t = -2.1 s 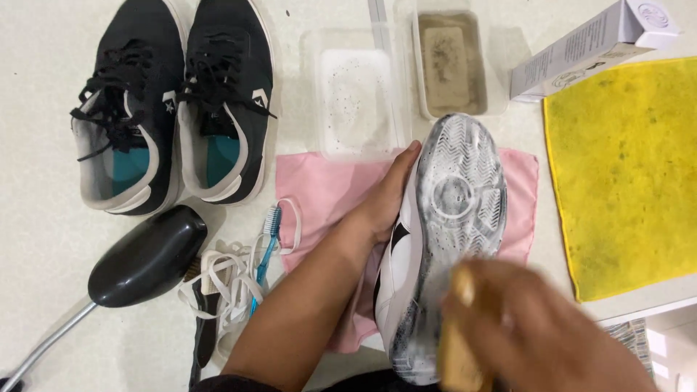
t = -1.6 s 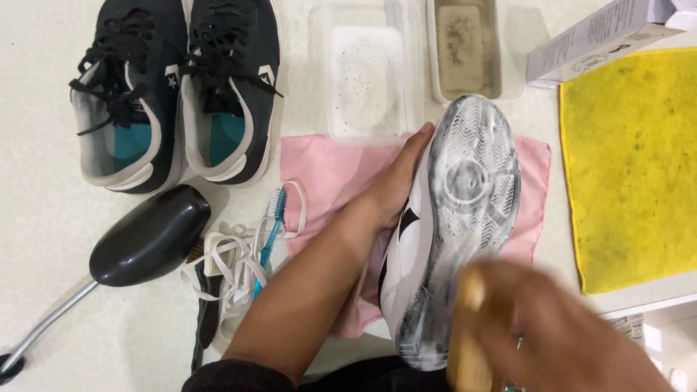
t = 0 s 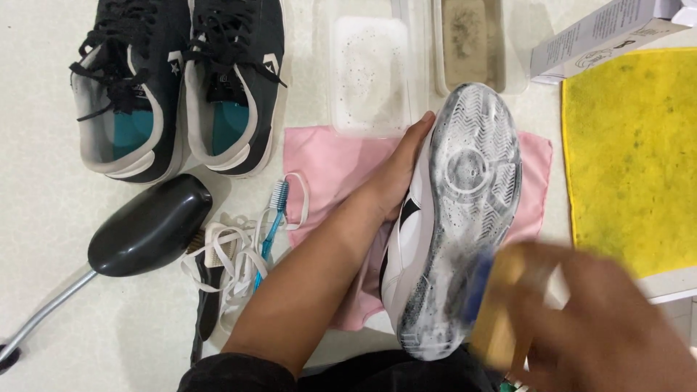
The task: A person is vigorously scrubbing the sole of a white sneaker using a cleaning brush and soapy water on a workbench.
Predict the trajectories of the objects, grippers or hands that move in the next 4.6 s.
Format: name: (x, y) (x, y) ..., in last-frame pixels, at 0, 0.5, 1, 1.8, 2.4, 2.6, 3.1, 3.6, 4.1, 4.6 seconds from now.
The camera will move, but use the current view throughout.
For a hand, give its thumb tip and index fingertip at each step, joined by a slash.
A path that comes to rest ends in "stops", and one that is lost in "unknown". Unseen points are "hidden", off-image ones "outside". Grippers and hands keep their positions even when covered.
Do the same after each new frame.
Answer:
white sneaker with gray sole: (453, 222) (453, 222) (451, 222) (450, 229) (446, 230) (448, 228) (452, 214) (450, 216) (449, 230) (455, 238)
wooden brush with blue bristles: (503, 305) (513, 277) (538, 221) (537, 231) (564, 138) (548, 221) (458, 291) (458, 297) (485, 157) (489, 122)
left hand: (431, 111)/(467, 128) (432, 111)/(460, 124) (431, 112)/(454, 123) (435, 116)/(469, 133) (436, 117)/(470, 132) (435, 115)/(470, 132) (434, 111)/(464, 125) (434, 111)/(462, 121) (442, 114)/(476, 142) (445, 119)/(476, 159)
right hand: (498, 312)/(501, 282) (500, 332)/(508, 267) (530, 281)/(544, 204) (513, 277)/(540, 203) (561, 199)/(571, 117) (537, 261)/(546, 206) (456, 317)/(447, 265) (451, 338)/(433, 275) (476, 215)/(499, 132) (463, 163)/(498, 94)

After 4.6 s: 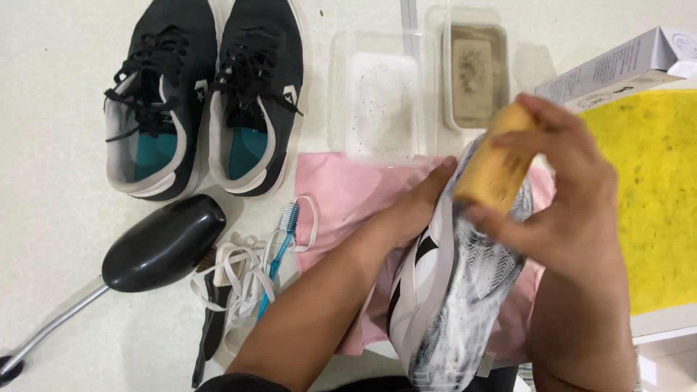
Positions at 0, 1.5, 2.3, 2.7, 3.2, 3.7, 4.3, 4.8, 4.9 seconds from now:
white sneaker with gray sole: (460, 268) (453, 297) (463, 271) (458, 262) (461, 269) (459, 264) (446, 254) stops
wooden brush with blue bristles: (495, 161) (478, 214) (553, 129) (557, 230) (537, 136) (561, 177) (565, 219) (567, 194) (554, 208)
left hand: (452, 154)/(481, 192) (446, 154)/(475, 188) (457, 161)/(493, 185) (449, 155)/(473, 176) (452, 160)/(482, 178) (452, 154)/(479, 177) (433, 143)/(475, 162) stops
right hand: (470, 198)/(503, 136) (457, 264)/(483, 176) (531, 136)/(554, 109) (544, 279)/(537, 210) (516, 187)/(559, 112) (549, 221)/(565, 143) (539, 276)/(567, 177) (551, 260)/(588, 157) (539, 275)/(558, 172)

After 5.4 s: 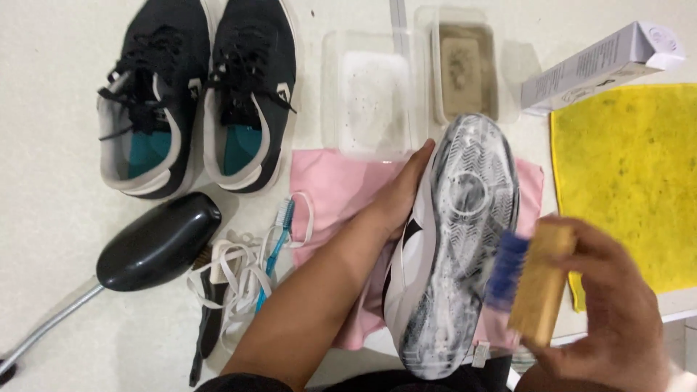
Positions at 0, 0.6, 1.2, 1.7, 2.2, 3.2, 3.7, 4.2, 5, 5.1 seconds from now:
wooden brush with blue bristles: (533, 280) (522, 330) (524, 319) (508, 346) (503, 314) (482, 279) (467, 299) (435, 333) (438, 388) (435, 371)
left hand: (432, 138)/(462, 152) (429, 136)/(458, 141) (431, 139)/(470, 152) (435, 140)/(474, 153) (437, 142)/(473, 156) (438, 142)/(473, 155) (437, 141)/(478, 154) (437, 142)/(482, 159) (436, 140)/(477, 149) (435, 140)/(477, 149)
right hand: (513, 337)/(547, 259) (530, 320)/(549, 297) (529, 314)/(552, 289) (516, 351)/(534, 333) (488, 348)/(523, 292) (458, 338)/(495, 258) (438, 342)/(473, 274) (408, 377)/(420, 301) (441, 386)/outside (430, 383)/(421, 369)

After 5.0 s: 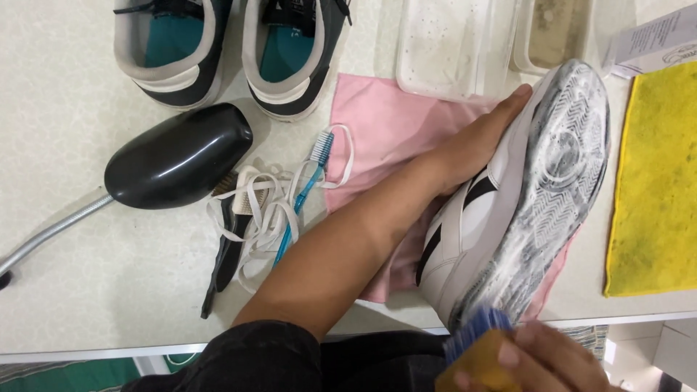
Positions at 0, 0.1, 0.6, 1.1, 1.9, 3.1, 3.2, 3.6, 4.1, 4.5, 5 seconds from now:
white sneaker with gray sole: (515, 205) (514, 203) (513, 216) (510, 221) (491, 219) (468, 220) (470, 221) (477, 225) (482, 221) (484, 218) (479, 211)
wooden brush with blue bristles: (479, 357) (483, 340) (607, 95) (640, 66) (538, 298) (667, 69) outside outside (647, 223) (639, 227) (635, 225)
left hand: (526, 82)/(556, 106) (525, 82)/(558, 105) (529, 85)/(561, 126) (529, 85)/(538, 111) (519, 88)/(536, 124) (521, 93)/(527, 134) (520, 94)/(522, 134) (532, 98)/(537, 138) (531, 96)/(523, 129) (535, 98)/(537, 142) (527, 92)/(526, 122)
right hand: (479, 355)/(463, 359) (473, 351)/(467, 336) (536, 141)/(603, 63) (639, 58)/(641, 41) (545, 305)/(576, 272) (665, 105)/(692, 25) outside outside outside/(643, 188) outside/(633, 193) outside/(630, 195)

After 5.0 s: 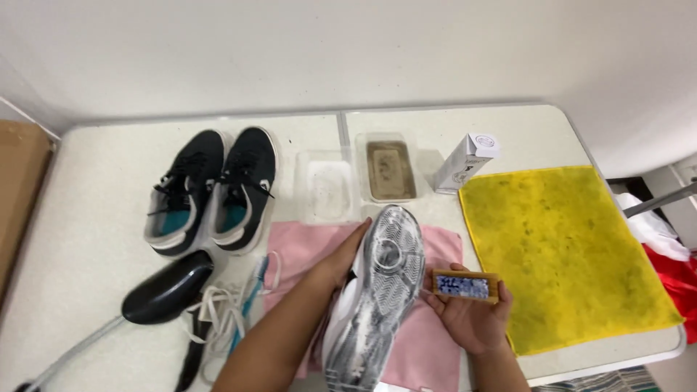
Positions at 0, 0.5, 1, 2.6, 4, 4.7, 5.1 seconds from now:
white sneaker with gray sole: (376, 299) (378, 300) (377, 305) (375, 305) (387, 311) (382, 308) (379, 307)
wooden brush with blue bristles: (465, 286) (467, 288) (469, 291) (416, 289) (388, 217) (442, 236) (430, 366)
right hand: (504, 284)/(454, 267) (505, 286)/(456, 268) (506, 287)/(457, 269) (401, 325)/(426, 269) (368, 240)/(384, 196) (443, 245)/(454, 217) (445, 363)/(452, 347)

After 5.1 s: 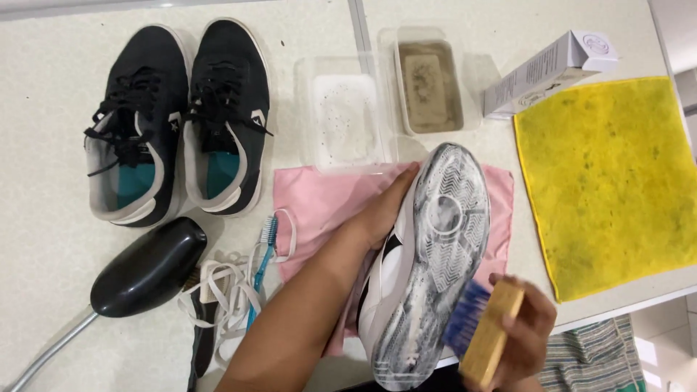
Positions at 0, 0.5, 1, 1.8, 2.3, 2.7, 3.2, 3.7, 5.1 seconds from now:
white sneaker with gray sole: (425, 268) (426, 262) (427, 260) (430, 253) (427, 252) (428, 264) (431, 267) (431, 270) (425, 256)
wooden brush with blue bristles: (484, 329) (467, 357) (460, 391) (445, 365) (452, 276) (456, 209) (466, 125) (471, 125) (483, 335)
left hand: (416, 162)/(442, 179) (415, 161)/(433, 179) (417, 164)/(447, 179) (415, 165)/(449, 174) (416, 162)/(452, 178) (416, 161)/(455, 189) (420, 162)/(452, 188) (421, 161)/(450, 186) (413, 159)/(441, 168)
right hand: (501, 325)/(512, 311) (485, 365)/(485, 350) outside/(504, 352) outside/(447, 350) (417, 328)/(451, 264) (424, 247)/(454, 185) (442, 145)/(460, 103) (454, 125)/(465, 104) (459, 373)/(503, 316)

